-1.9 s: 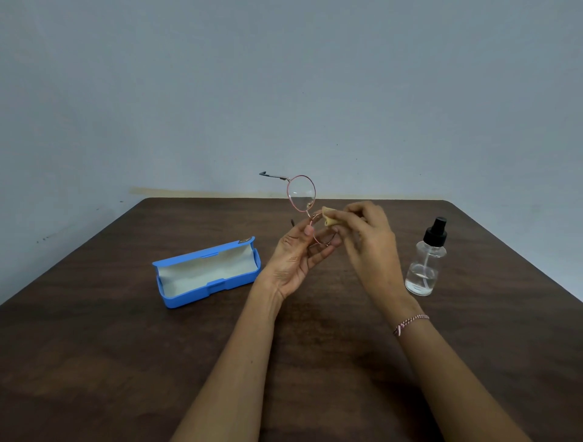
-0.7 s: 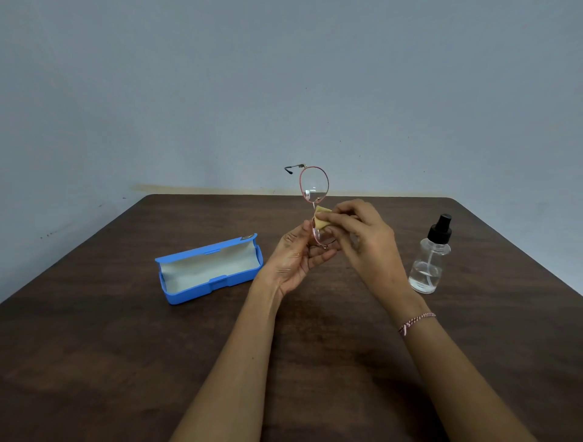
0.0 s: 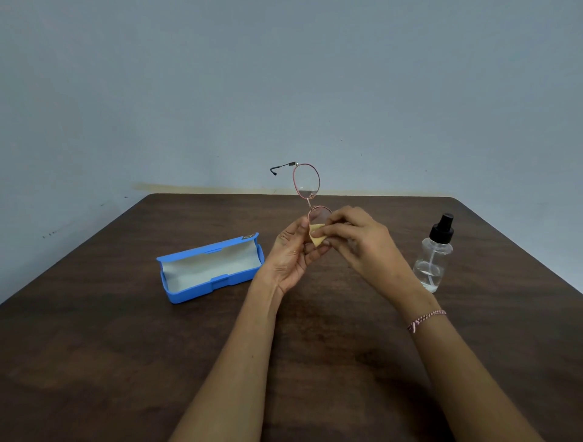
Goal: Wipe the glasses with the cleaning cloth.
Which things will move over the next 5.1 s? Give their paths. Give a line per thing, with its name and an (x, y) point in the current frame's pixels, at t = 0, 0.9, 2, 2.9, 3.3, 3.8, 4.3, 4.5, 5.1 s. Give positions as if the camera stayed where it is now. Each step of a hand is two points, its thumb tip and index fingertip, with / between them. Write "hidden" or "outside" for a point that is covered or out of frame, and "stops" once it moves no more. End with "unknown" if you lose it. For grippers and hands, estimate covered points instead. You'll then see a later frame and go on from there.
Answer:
pink wire-frame glasses: (310, 202) (311, 199) (315, 199) (312, 198) (306, 197) (323, 203) (331, 204) (331, 206) (326, 217)
yellow cleaning cloth: (317, 234) (330, 216) (334, 209) (331, 215) (306, 233) (338, 211) (342, 214) (344, 213) (336, 221)
left hand: (318, 221)/(328, 213) (313, 218)/(332, 214) (322, 218)/(334, 210) (312, 215)/(329, 212) (302, 215)/(318, 214) (313, 214)/(332, 217) (319, 218)/(333, 211) (327, 222)/(331, 214) (326, 221)/(328, 223)
right hand: (328, 238)/(317, 229) (335, 223)/(332, 209) (339, 220)/(338, 204) (333, 223)/(331, 211) (317, 242)/(309, 230) (342, 213)/(340, 197) (343, 216)/(343, 201) (348, 217)/(343, 202) (342, 227)/(338, 214)

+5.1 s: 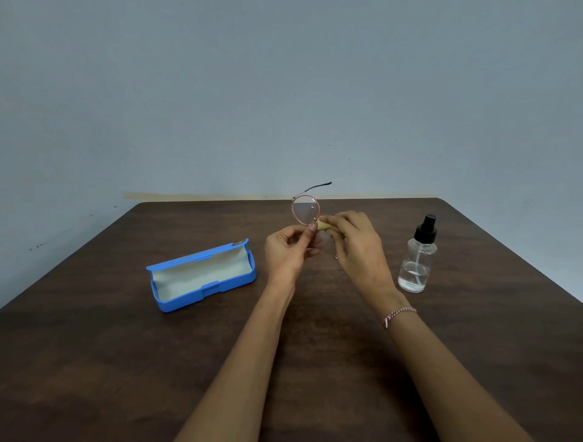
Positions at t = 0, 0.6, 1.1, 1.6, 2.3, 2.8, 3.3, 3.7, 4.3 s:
pink wire-frame glasses: (314, 221) (292, 218) (283, 223) (288, 220) (299, 222) (304, 221) (287, 220) (286, 219) (292, 216)
yellow cleaning cloth: (324, 225) (320, 231) (325, 224) (330, 223) (348, 215) (333, 217) (327, 227) (332, 220) (331, 223)
left hand: (314, 225)/(316, 227) (290, 221)/(293, 219) (285, 223)/(285, 221) (291, 220)/(291, 216) (301, 220)/(303, 216) (308, 221)/(310, 219) (291, 218)/(292, 213) (290, 217)/(290, 213) (294, 214)/(295, 210)
right hand: (330, 231)/(326, 218) (314, 238)/(318, 222) (320, 233)/(331, 213) (334, 229)/(333, 220) (344, 214)/(345, 209) (326, 221)/(328, 212) (321, 234)/(322, 225) (330, 227)/(328, 217) (324, 226)/(325, 217)

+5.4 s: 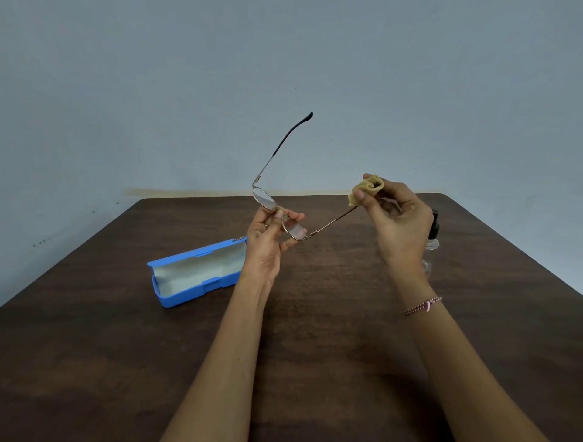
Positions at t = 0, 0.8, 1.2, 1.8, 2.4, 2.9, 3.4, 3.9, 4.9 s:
pink wire-frame glasses: (281, 214) (290, 210) (288, 210) (294, 221) (304, 222) (308, 234) (308, 230) (303, 227) (310, 228)
yellow cleaning cloth: (365, 189) (340, 209) (326, 221) (371, 184) (386, 179) (396, 178) (316, 207) (293, 210) (300, 204)
left hand: (285, 209)/(288, 208) (295, 208)/(297, 206) (294, 210)/(295, 204) (297, 218)/(300, 215) (288, 221)/(296, 204) (291, 220)/(292, 213) (300, 233)/(287, 222) (307, 239)/(290, 225) (317, 239)/(307, 223)
right hand: (357, 193)/(367, 181) (335, 215)/(341, 206) (318, 228)/(326, 218) (363, 189)/(375, 177) (381, 185)/(395, 164) (398, 181)/(408, 170) (319, 210)/(323, 193) (298, 214)/(298, 201) (299, 204)/(302, 195)

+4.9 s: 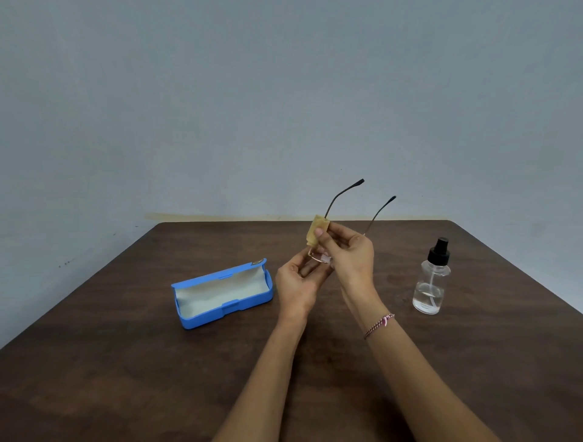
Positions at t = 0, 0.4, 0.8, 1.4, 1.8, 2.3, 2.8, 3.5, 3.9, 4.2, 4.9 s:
pink wire-frame glasses: (326, 253) (325, 253) (321, 246) (311, 243) (317, 247) (318, 246) (316, 248) (312, 246) (306, 246) (317, 239) (320, 236)
yellow cleaning cloth: (317, 231) (319, 228) (307, 237) (303, 240) (330, 221) (370, 205) (369, 207) (379, 207) (364, 212) (310, 238) (311, 238)
left hand: (333, 264)/(323, 248) (332, 262)/(315, 243) (322, 259)/(314, 243) (313, 259)/(298, 234) (324, 264)/(303, 234) (325, 268)/(304, 236) (324, 267)/(305, 236) (319, 266)/(300, 233) (316, 264)/(292, 230) (315, 260)/(300, 230) (318, 259)/(297, 229)
right hand: (317, 231)/(319, 222) (318, 230)/(321, 223) (303, 240)/(310, 228) (297, 247)/(303, 235) (325, 225)/(331, 218) (366, 208)/(364, 204) (368, 208)/(367, 205) (379, 209)/(375, 205) (361, 214)/(358, 212) (307, 246)/(307, 237) (309, 246)/(309, 236)

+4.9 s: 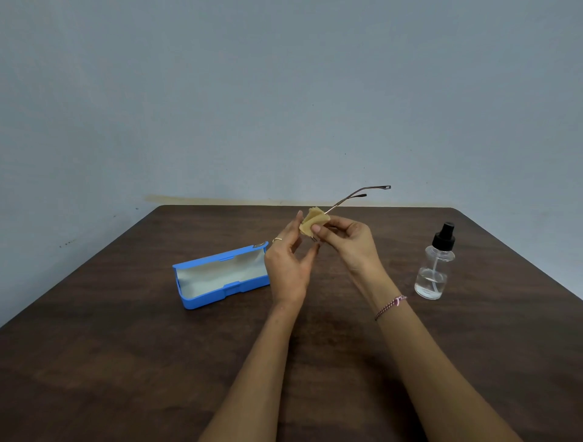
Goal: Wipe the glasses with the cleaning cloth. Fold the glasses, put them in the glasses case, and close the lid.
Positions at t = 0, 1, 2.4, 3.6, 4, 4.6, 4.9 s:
pink wire-frame glasses: (323, 219) (317, 230) (312, 231) (337, 252) (340, 266) stops
yellow cleaning cloth: (313, 221) (322, 216) (339, 298) (334, 321) stops
left hand: (320, 242)/(300, 211) (321, 242)/(307, 215) (317, 243)/(296, 221) (321, 247)/(308, 246) (323, 248)/(315, 266) (322, 253)/(309, 279) (314, 252)/(310, 272)
right hand: (312, 229)/(312, 218) (315, 223)/(316, 216) (344, 304)/(340, 286) (369, 251)/(369, 247) (373, 263)/(368, 261) (379, 266)/(370, 280) (380, 268)/(373, 275)

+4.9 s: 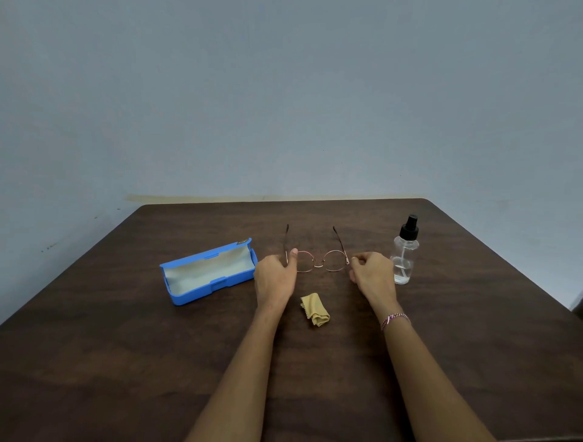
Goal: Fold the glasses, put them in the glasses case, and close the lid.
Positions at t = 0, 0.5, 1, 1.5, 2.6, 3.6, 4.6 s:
yellow cleaning cloth: (315, 309) (313, 302) (318, 285) (321, 283) (263, 278) (218, 267) (217, 272)
left hand: (295, 247)/(292, 265) (295, 276)/(292, 278) (308, 282)/(304, 276) (316, 280)/(315, 275) (222, 267)/(219, 276) (180, 272)/(167, 260) (179, 278)/(158, 254)
right hand: (355, 258)/(349, 265) (307, 306)/(317, 292) (324, 286)/(325, 270) (327, 273)/(318, 276) (293, 260)/(291, 260) (247, 256)/(248, 244) (240, 257)/(247, 246)

